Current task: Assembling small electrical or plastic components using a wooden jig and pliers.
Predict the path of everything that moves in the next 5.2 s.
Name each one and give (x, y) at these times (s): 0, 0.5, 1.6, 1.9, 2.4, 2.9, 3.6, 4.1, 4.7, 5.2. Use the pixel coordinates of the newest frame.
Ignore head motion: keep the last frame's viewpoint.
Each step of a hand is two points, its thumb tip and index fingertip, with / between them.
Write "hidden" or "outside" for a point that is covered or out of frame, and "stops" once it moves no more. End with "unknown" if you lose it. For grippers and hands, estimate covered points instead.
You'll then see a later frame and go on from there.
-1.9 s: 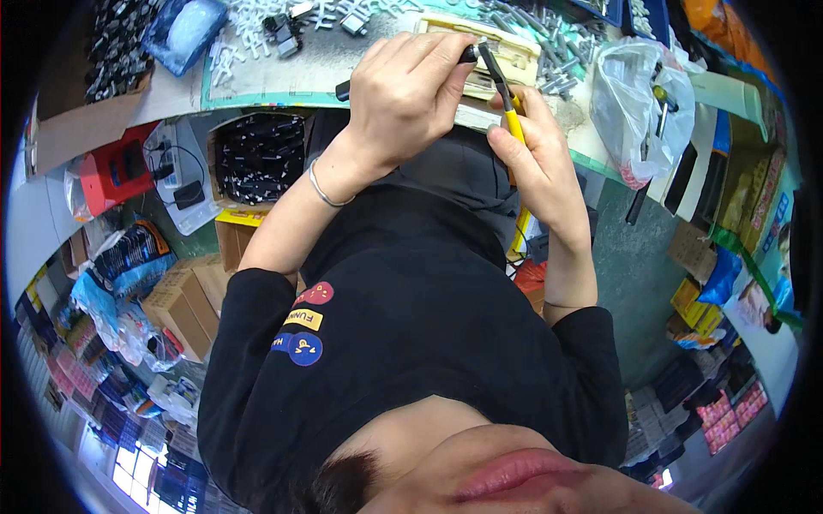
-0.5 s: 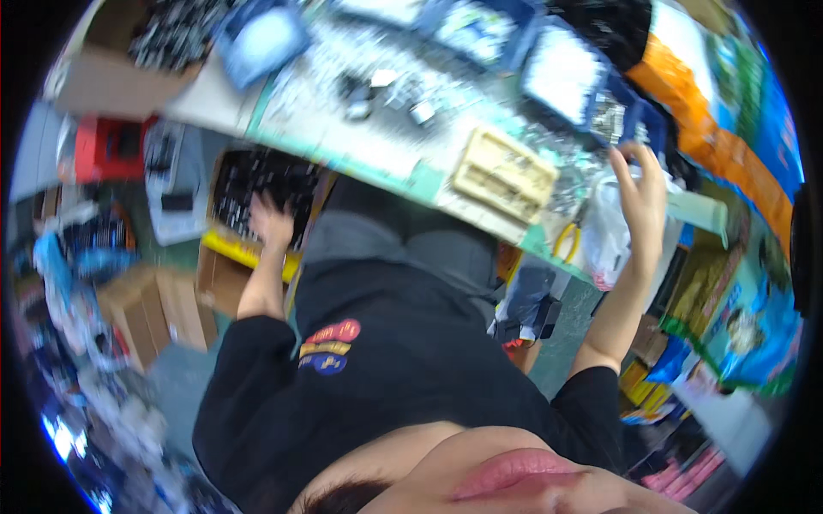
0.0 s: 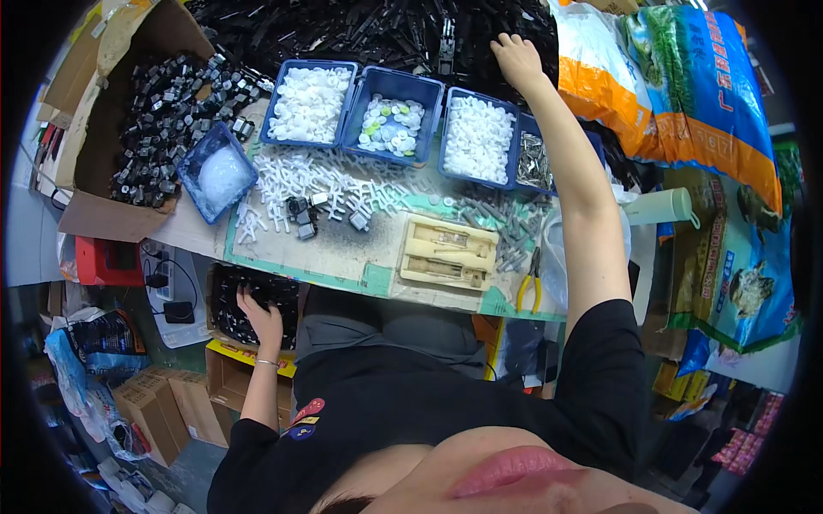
small white plastic gear: hidden hidden hidden hidden hidden hidden (469, 210) (440, 286) (434, 262) hidden
left hand: (267, 304)/(244, 286) (289, 267)/(278, 256) (415, 269)/(422, 257) (413, 272)/(420, 261) (474, 144)/(472, 138) (472, 139)/(475, 137) (454, 207)/(473, 210) (427, 294)/(436, 290) (438, 278)/(429, 273) (393, 132)/(387, 125)
right hand: (502, 55)/(496, 46) (509, 57)/(507, 37) (458, 285)/(462, 269) (456, 289)/(465, 279) (525, 162)/(530, 154) (536, 156)/(537, 152) (479, 216)/(492, 223) (446, 290)/(449, 284) (490, 227)/(493, 209) (524, 158)/(526, 157)

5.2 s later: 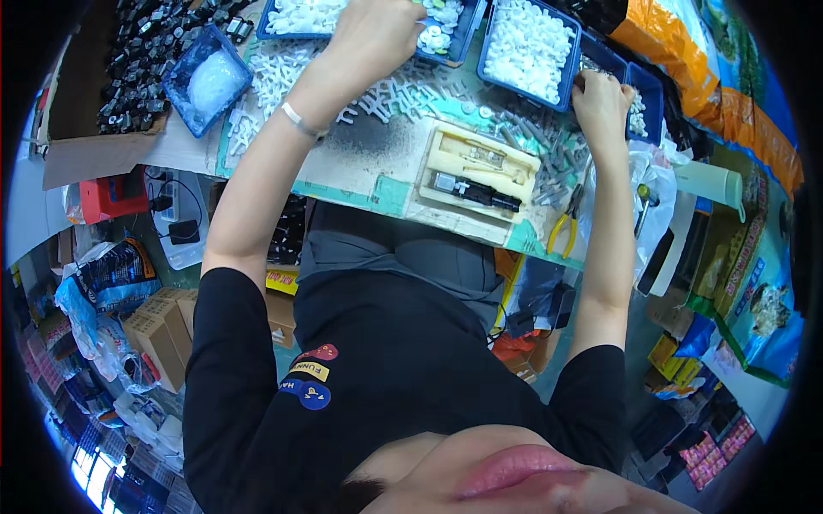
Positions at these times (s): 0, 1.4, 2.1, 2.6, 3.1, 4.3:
small white plastic gear: hidden (503, 126) (487, 145) (467, 211) (471, 196) hidden
left hand: (426, 25)/(418, 17) (487, 117)/(498, 109) (477, 144)/(484, 137) (458, 216)/(459, 181) (459, 221)/(466, 203) (379, 97)/(376, 78)
right hand: (578, 84)/(580, 83) (510, 137)/(532, 155) (496, 162)/(511, 189) (474, 222)/(474, 210) (478, 195)/(481, 190) (575, 87)/(581, 88)

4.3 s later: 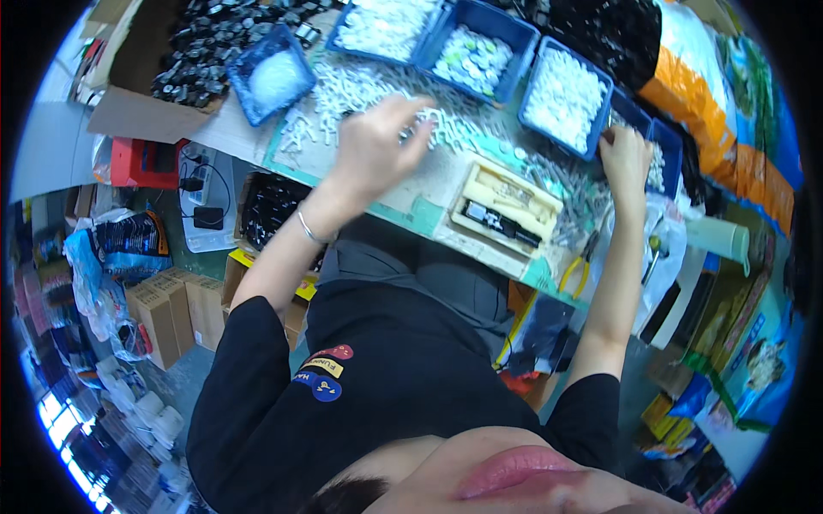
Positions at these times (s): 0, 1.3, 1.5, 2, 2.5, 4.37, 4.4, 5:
small white plastic gear: hidden (520, 162) (520, 175) (494, 254) (492, 220) hidden hidden hidden
thin metal pin: hidden (529, 170) (522, 180) (497, 256) hidden hidden hidden hidden
white cross-shaped plastic plunger: hidden hidden hidden hidden hidden (413, 140) (412, 138) (402, 125)
left hand: (428, 122)/(428, 105) (502, 155)/(531, 159) (504, 173)/(523, 175) (491, 251)/(493, 254) (482, 235)/(493, 225) (404, 137)/(411, 118) (394, 138)/(399, 118) (279, 72)/(283, 68)
right hand: (602, 136)/(608, 138) (530, 176)/(549, 188) (526, 190)/(534, 192) (497, 266)/(501, 258) (510, 227)/(515, 222) (583, 198)/(589, 186) (582, 201)/(587, 190) (575, 185)/(583, 172)

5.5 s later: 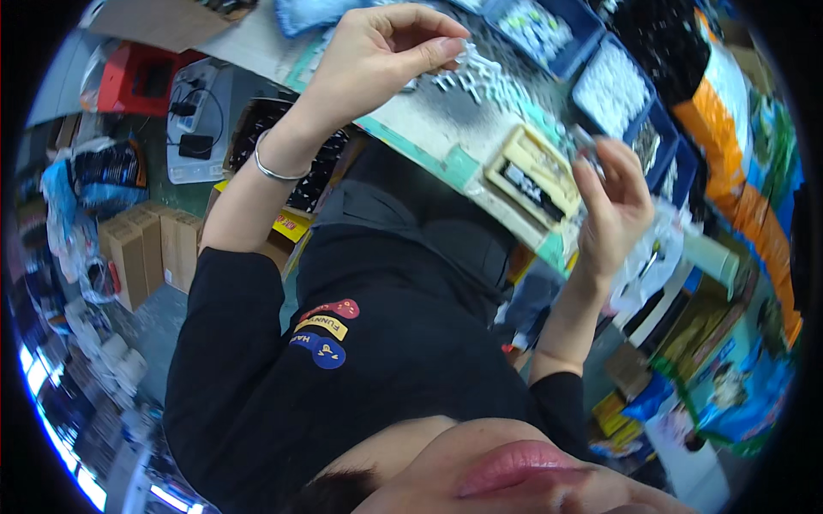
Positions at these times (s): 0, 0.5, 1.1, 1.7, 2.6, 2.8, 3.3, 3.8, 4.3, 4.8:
black plastic cover half: hidden hidden hidden hidden hidden hidden hidden hidden outside (569, 180)
white cross-shaped plastic plunger: (473, 57) (536, 140) (541, 190) (534, 196) hidden hidden hidden hidden hidden hidden
gray plastic tube: (585, 141) (570, 168) (574, 213) (556, 211) (554, 212) (554, 212) (554, 212) hidden hidden hidden
left hand: (446, 47)/(455, 37) (518, 127)/(525, 116) (536, 175)/(544, 163) (511, 200)/(529, 193) outside outside outside outside outside (540, 175)/(554, 168)
right hand: (578, 168)/(599, 145) (557, 190)/(579, 167) (557, 230)/(580, 213) (541, 226)/(554, 213) (596, 240)/(613, 231) (672, 329)/(679, 247) (700, 357)/(729, 255) (698, 299)/(680, 213) (630, 119)/(644, 95) (587, 178)/(594, 189)

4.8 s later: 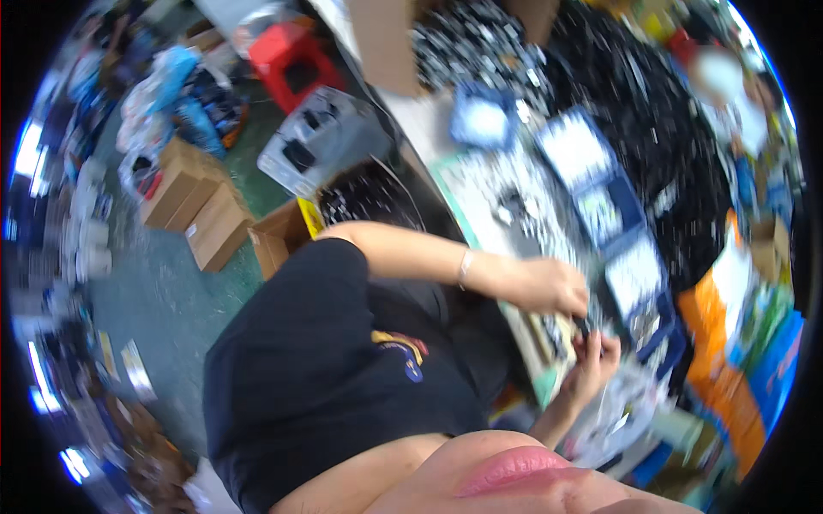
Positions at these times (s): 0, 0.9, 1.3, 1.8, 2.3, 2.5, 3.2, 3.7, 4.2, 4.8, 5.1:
yellow-handled pliers: hidden (579, 391) (579, 391) (579, 391) (579, 391) (579, 391) (579, 391) (579, 391) (579, 391) (577, 400) (563, 375)
small hammer with yellow-green tip: hidden (601, 450) (614, 441) (576, 400) (570, 397) (571, 402) (562, 363) (562, 344) (604, 444) (598, 431) (598, 431)
long black plastic housing: (554, 337) (555, 340) (556, 342) (555, 346) (554, 344) (554, 345) (547, 317) (552, 331) (556, 345) (565, 337) (563, 330)
black plastic cover half: (583, 325) (559, 337) (559, 339) (559, 343) (558, 341) (558, 342) (549, 313) (554, 328) (559, 342) (568, 336) (566, 329)
left hand: (565, 315)/(576, 313) (544, 327)/(562, 329) (545, 337)/(560, 333) (541, 334)/(558, 331) (539, 334)/(557, 329) (540, 332)/(557, 330) (510, 353)/(512, 348) (509, 348)/(513, 348) (546, 343)/(568, 333) (577, 336)/(582, 338) (563, 335)/(576, 325)
right hand: (594, 331)/(597, 342) (628, 425)/(632, 435) (637, 423)/(633, 420) (582, 383)/(580, 382) (571, 378)/(576, 373) (574, 383)/(571, 386) (554, 338)/(558, 336) (547, 313)/(549, 307) (624, 420)/(621, 433) (566, 399)/(564, 407) (542, 378)/(536, 386)

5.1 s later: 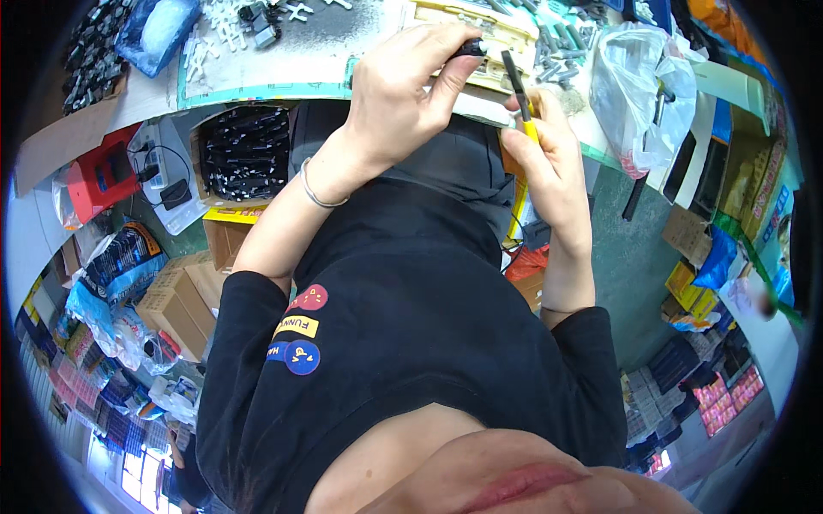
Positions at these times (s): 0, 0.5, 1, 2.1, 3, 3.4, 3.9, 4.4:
yellow-handled pliers: (525, 116) (557, 141) hidden hidden (582, 102) stops
long black plastic housing: (460, 54) (468, 100) (429, 75) hidden hidden hidden hidden hidden
black plastic cover half: (463, 49) (471, 96) (431, 72) hidden hidden hidden hidden hidden
long black plastic housing: hidden hidden hidden hidden hidden hidden (521, 57) (470, 62)
left hand: (471, 59)/(474, 31) (461, 94)/(480, 82) outside/(413, 14) (244, 234)/(241, 234) (293, 207)/(301, 206) (262, 116)/(261, 121) (283, 9)/outside (341, 37)/(339, 11)
right hand: (509, 131)/(515, 141) (527, 136)/(534, 142) (515, 115)/(533, 87) (485, 81)/(478, 66) unknown

